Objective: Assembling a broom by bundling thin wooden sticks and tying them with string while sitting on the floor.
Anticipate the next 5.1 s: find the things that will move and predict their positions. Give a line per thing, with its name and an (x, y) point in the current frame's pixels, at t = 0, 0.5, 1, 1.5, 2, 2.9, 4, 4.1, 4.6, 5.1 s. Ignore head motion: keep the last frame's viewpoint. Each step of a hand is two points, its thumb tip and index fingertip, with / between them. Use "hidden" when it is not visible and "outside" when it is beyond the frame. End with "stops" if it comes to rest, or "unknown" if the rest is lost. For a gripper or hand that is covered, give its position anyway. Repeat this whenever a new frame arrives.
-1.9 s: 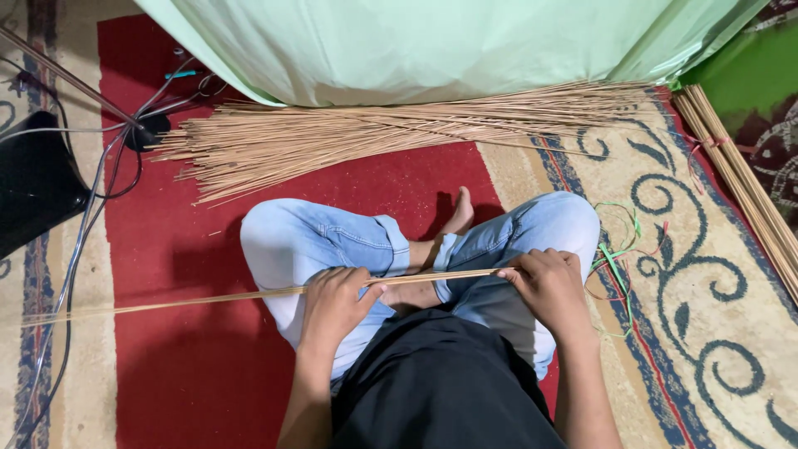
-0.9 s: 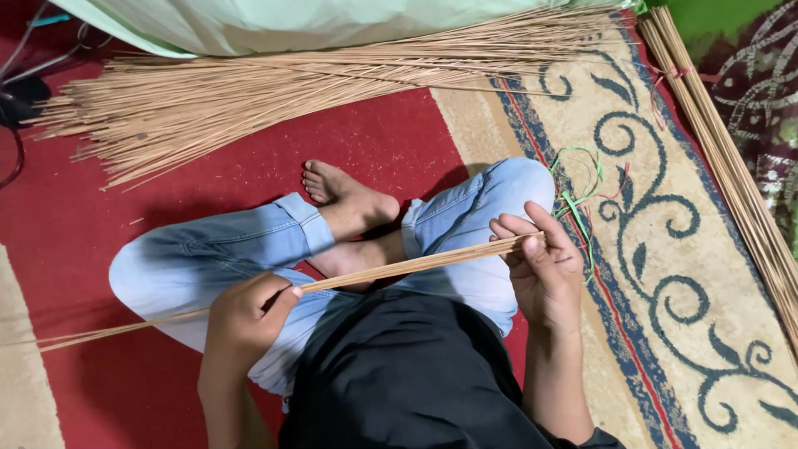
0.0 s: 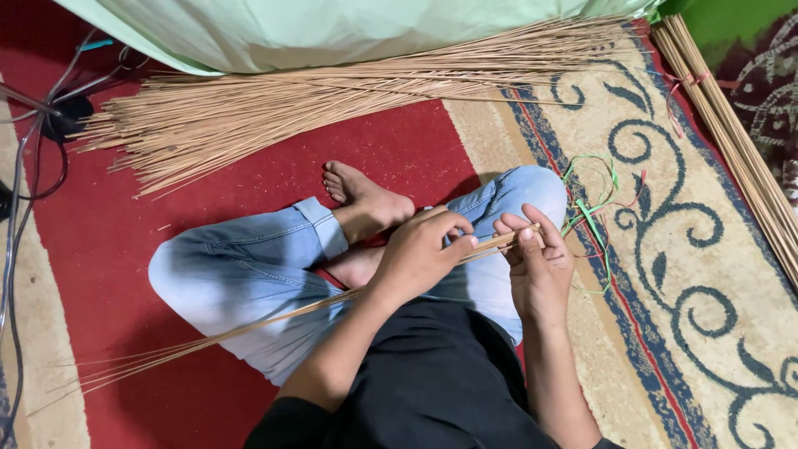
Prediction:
small bunch of thin wooden sticks: (305, 308) (310, 308) (311, 308) (308, 311) (304, 311) (312, 310) (319, 310) (316, 312) (288, 324) (248, 281)
left hand: (474, 240)/(468, 235) (467, 231)/(463, 238) (473, 233)/(472, 238) (467, 231)/(463, 238) (476, 233)/(471, 240) (430, 219)/(430, 229) (378, 291)/(375, 286) (365, 295)/(362, 296) (340, 306)/(317, 323) (315, 269)/(294, 288)
right hand: (524, 231)/(527, 208) (523, 233)/(526, 211) (527, 232)/(530, 210) (523, 233)/(526, 211) (520, 232)/(523, 213) (547, 226)/(551, 207) (579, 225)/(584, 210) (583, 225)/(588, 211) (592, 227)/(573, 211) (554, 219)/(531, 205)

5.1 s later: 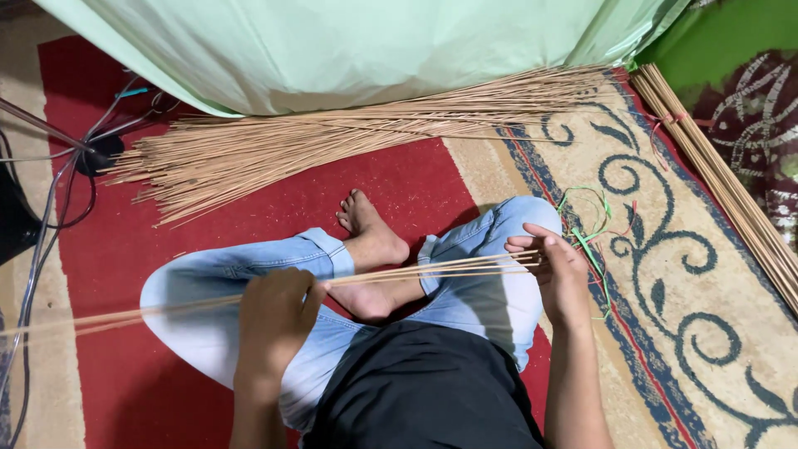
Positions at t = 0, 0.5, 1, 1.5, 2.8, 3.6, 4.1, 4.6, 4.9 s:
small bunch of thin wooden sticks: (262, 296) (257, 248) (222, 181) (246, 174) (276, 187) (271, 193) (302, 188) (319, 179) (303, 207)
left hand: (324, 285)/(304, 304) (321, 245)/(299, 250) (280, 190)/(257, 205) (303, 195)/(298, 202) (335, 183)/(335, 194) (347, 180)/(346, 191) (336, 167)/(330, 173) (346, 165)/(341, 169) (361, 203)/(346, 212)
right hand: (548, 239)/(527, 227) (541, 223)/(556, 198) (464, 226)/(464, 210) (460, 200)/(465, 198) (455, 182)/(459, 180) (466, 186)/(464, 186) (471, 176)/(472, 180) (445, 159)/(451, 166) (449, 187)/(467, 193)

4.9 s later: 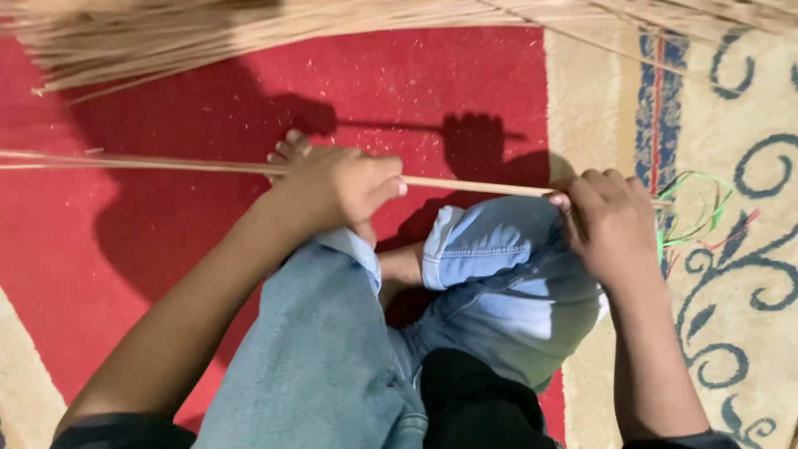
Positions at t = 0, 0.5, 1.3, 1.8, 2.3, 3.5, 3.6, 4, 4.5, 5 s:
small bunch of thin wooden sticks: (299, 171) (259, 199) (254, 111) (288, 137) (249, 129) (248, 117) (250, 108) (267, 108) (257, 108) (260, 113)
left hand: (400, 186)/(371, 191) (398, 207)/(385, 222) (402, 121)/(388, 126) (469, 150)/(451, 153) (411, 147)/(408, 149) (352, 122)/(334, 124) (367, 122)/(350, 121) (355, 120)/(345, 117) (315, 81)/(299, 37) (317, 86)/(292, 42)
right hand: (553, 197)/(574, 206) (515, 217)/(520, 219) (584, 122)/(590, 132) (794, 117)/outside (480, 144)/(484, 145) (608, 86)/(582, 83) (535, 106)/(547, 104) (494, 130)/(495, 125) (488, 138)/(499, 122) (486, 138)/(499, 120)

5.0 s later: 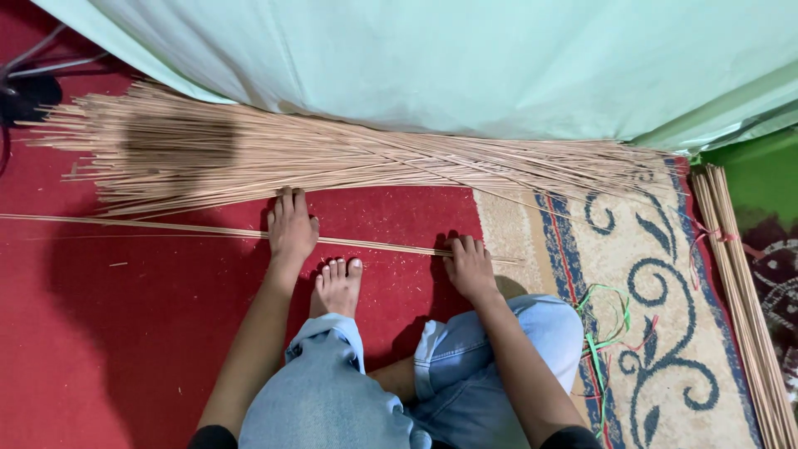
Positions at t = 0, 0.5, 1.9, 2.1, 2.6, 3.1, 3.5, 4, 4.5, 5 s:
single thin wooden stick: hidden (107, 166) (410, 267) (460, 258) (419, 227) (310, 193) (231, 252) (267, 276) (326, 269) (342, 259)
left hand: (315, 222)/(301, 193) (222, 181)/(222, 181) (343, 276)/(334, 272) (322, 261)/(323, 254) (352, 267)/(349, 271) (392, 264)/(398, 268) (331, 264)/(318, 291) (347, 273)/(338, 274) (317, 282)/(314, 276) (315, 271)/(320, 258)
right hand: (444, 261)/(453, 248) (445, 250)/(449, 232) (426, 273)/(425, 266) (465, 257)/(461, 256) (443, 282)/(422, 273) (393, 292)/(395, 257) (489, 269)/(468, 250) (449, 277)/(437, 268) (454, 265)/(459, 267) (431, 274)/(430, 269)

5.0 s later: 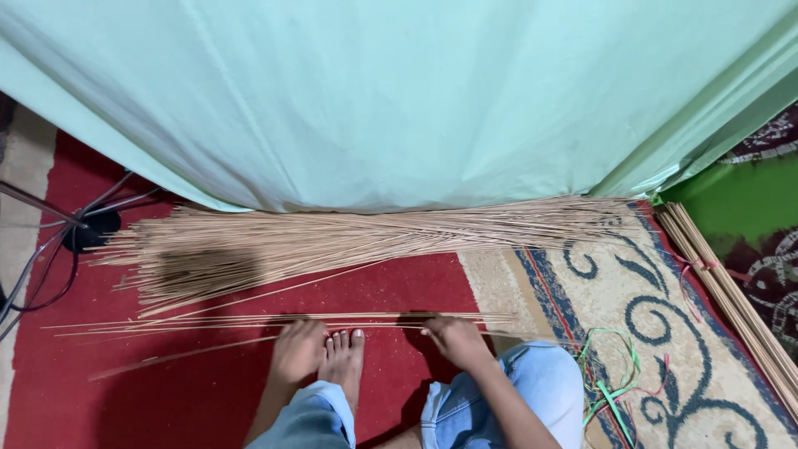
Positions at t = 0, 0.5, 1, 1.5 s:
single thin wooden stick: (343, 329) (334, 327) (283, 334) (321, 329)
left hand: (320, 344)/(324, 331) (315, 333)/(322, 321) (306, 337)/(305, 334) (334, 334)/(324, 337)
right hand: (424, 332)/(424, 329) (448, 322)/(450, 320) (435, 327)/(435, 323) (436, 332)/(433, 332)

